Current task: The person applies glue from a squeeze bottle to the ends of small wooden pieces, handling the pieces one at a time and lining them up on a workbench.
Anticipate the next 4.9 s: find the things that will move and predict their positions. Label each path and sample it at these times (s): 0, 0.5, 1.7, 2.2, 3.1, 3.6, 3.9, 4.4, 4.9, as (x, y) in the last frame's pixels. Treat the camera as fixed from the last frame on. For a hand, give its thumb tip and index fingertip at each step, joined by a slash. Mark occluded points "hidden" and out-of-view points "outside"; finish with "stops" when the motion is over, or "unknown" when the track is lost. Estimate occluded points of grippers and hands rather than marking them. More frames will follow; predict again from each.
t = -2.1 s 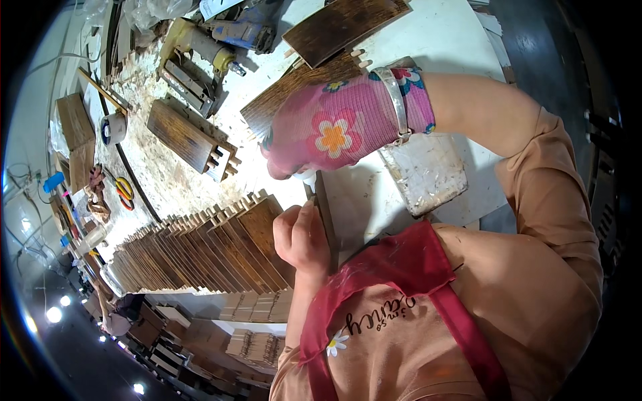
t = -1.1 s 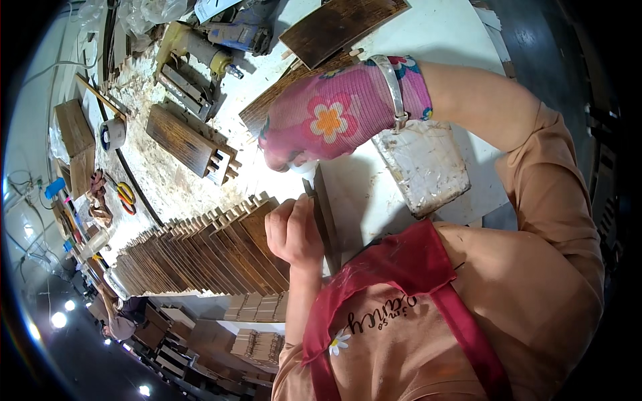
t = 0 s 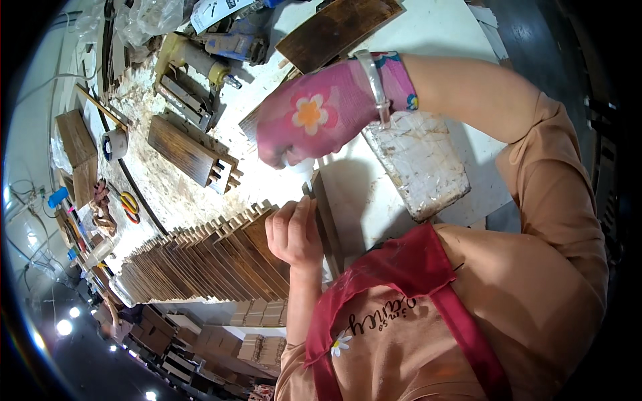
white plastic glue squeeze bottle: (304, 167) (290, 123) (302, 102) (303, 68) (303, 76) (302, 64) (302, 54) (254, 63) (269, 70)
dark finger-jointed wooden board: (327, 219) (324, 218) (322, 217) (323, 217) (316, 216) (308, 213) (297, 208) (234, 227) (250, 194)
left hand: (310, 200)/(303, 197) (309, 215)/(295, 212) (322, 215)/(310, 189) (329, 211)/(310, 186) (320, 209)/(292, 187) (285, 211)/(291, 188) (265, 214)/(269, 202) (212, 270)/(214, 278) (161, 305)/(162, 296)
right hand: (291, 164)/(283, 158) (291, 126)/(277, 126) (309, 98)/(280, 87) (314, 53)/(281, 51) (308, 65)/(278, 60) (312, 52)/(281, 48) (314, 41)/(283, 37) (264, 61)/(241, 46) (272, 79)/(253, 59)

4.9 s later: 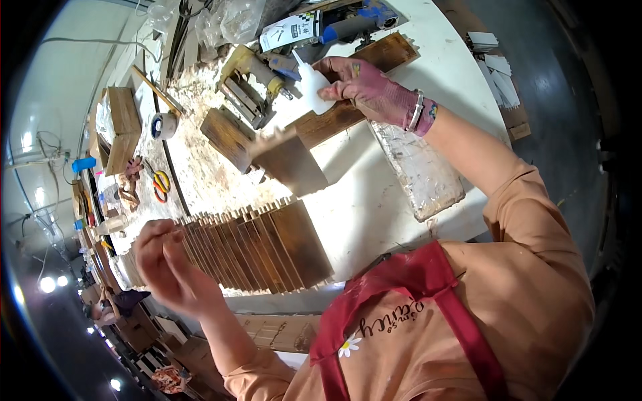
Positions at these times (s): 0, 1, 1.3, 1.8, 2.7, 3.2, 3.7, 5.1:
white plastic glue squeeze bottle: (315, 87) (360, 83) (350, 105) (339, 118) (336, 122) (336, 122) (338, 124) (339, 118)
dark finger-jointed wooden board: (291, 163) (296, 154) (328, 199) (329, 193) (331, 200) (333, 202) (333, 205) (327, 206)
left hand: (185, 242)/(188, 236) (298, 175)/(277, 150) (330, 227)/(316, 207) (330, 200)/(317, 174) (331, 173)/(311, 164) (329, 169)/(308, 161) (330, 167)/(314, 151) (323, 218)/(310, 202)
right hand: (317, 92)/(303, 78) (376, 91)/(358, 73) (357, 111)/(343, 93) (346, 129)/(338, 97) (343, 134)/(337, 108) (341, 135)/(328, 104) (342, 135)/(329, 104) (342, 128)/(330, 107)

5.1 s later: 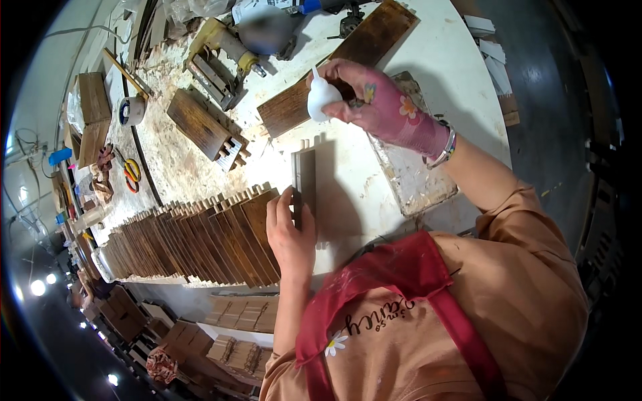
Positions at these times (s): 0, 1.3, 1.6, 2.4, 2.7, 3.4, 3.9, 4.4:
white plastic glue squeeze bottle: (322, 99) (319, 121) (317, 123) (317, 127) (316, 127) (319, 122) (319, 123) (320, 116)
dark finger-jointed wooden board: (306, 194) (308, 203) (308, 205) (309, 204) (311, 204) (289, 234) stops
left hand: (301, 207)/(288, 190) (304, 194)/(270, 172) (296, 186)/(278, 172) (289, 171)/(281, 159) (294, 159)/(285, 148) (287, 179)/(276, 160) (284, 183)/(273, 161) (293, 252)/(290, 256)
right hand: (325, 111)/(311, 86) (324, 132)/(309, 109) (322, 134)/(308, 111) (323, 136)/(308, 115) (323, 138)/(308, 115) (323, 134)/(308, 108) (322, 135)/(309, 108) (325, 126)/(307, 98)

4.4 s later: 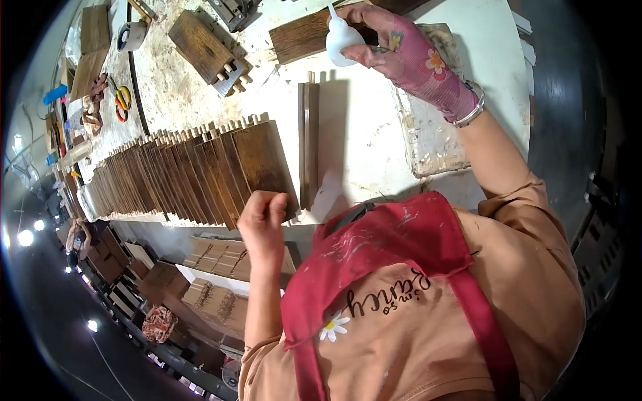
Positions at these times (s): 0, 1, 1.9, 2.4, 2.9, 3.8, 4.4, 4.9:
white plastic glue squeeze bottle: (342, 42) (348, 39) (401, 0) (402, 48) (399, 52) (397, 58) stops
dark finger-jointed wooden board: (202, 46) (199, 51) (269, 75) (323, 113) (327, 114) (368, 136) (366, 136) (363, 146)
left hand: (282, 196)/(278, 199) (186, 89)/(187, 79) (309, 161)/(358, 130) (346, 180)/(374, 152) (355, 153)/(320, 114) (369, 138)/(365, 97) (365, 126)/(368, 96) (346, 123)/(360, 94)
right hand: (346, 54)/(331, 22) (352, 55)/(342, 22) (403, 12)/outside (407, 61)/(402, 26) (404, 67)/(398, 29) (402, 71)/(394, 35) stops

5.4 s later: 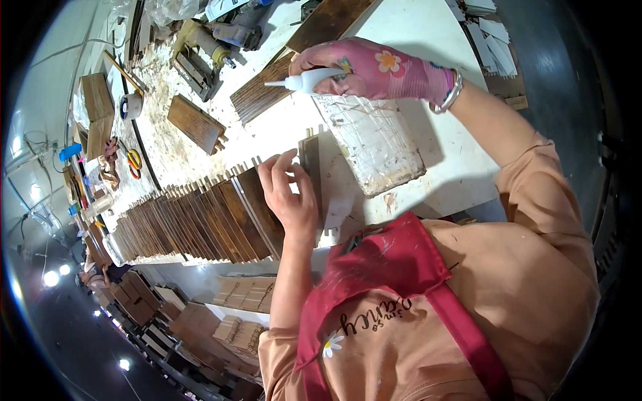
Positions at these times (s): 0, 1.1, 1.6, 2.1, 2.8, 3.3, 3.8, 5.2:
white plastic glue squeeze bottle: (311, 81) (303, 122) (298, 127) (295, 132) (297, 119) (295, 120) (296, 111) (280, 98)
left hand: (292, 167)/(292, 153) (298, 177)/(296, 179) stops
right hand: (319, 96)/(298, 74) (304, 121)/(286, 127) (301, 126)/(286, 132) (297, 124)/(281, 135) (300, 113)/(283, 124) (292, 113)/(281, 124) (299, 109)/(283, 115) (289, 102)/(265, 93)

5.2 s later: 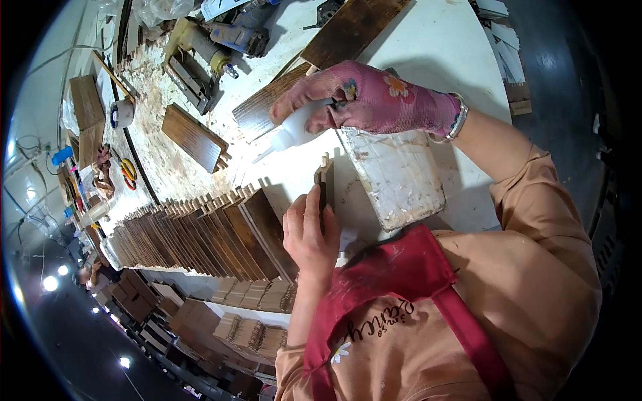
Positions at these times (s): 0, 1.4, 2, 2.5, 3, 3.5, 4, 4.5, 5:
white plastic glue squeeze bottle: (299, 127) (301, 114) (298, 110) (298, 112) (299, 114) (300, 124) (313, 182) (311, 195) (308, 199)
dark finger-jointed wooden board: (326, 196) (327, 201) (321, 205) (311, 204) (308, 201) (309, 206) (310, 219) (310, 227) (310, 227)
left hand: (322, 209)/(314, 187) (322, 201)/(315, 172) (315, 214)/(292, 191) (309, 199)/(296, 171) (306, 197)/(303, 168) (285, 217)/(283, 200) (286, 235)/(281, 233) stops
right hand: (310, 133)/(280, 119) (320, 115)/(277, 105) (304, 119)/(274, 101) (309, 123)/(275, 101) (306, 126)/(277, 105) (312, 136)/(281, 122) (325, 173)/(301, 170) (322, 180)/(297, 188) (318, 185)/(314, 184)

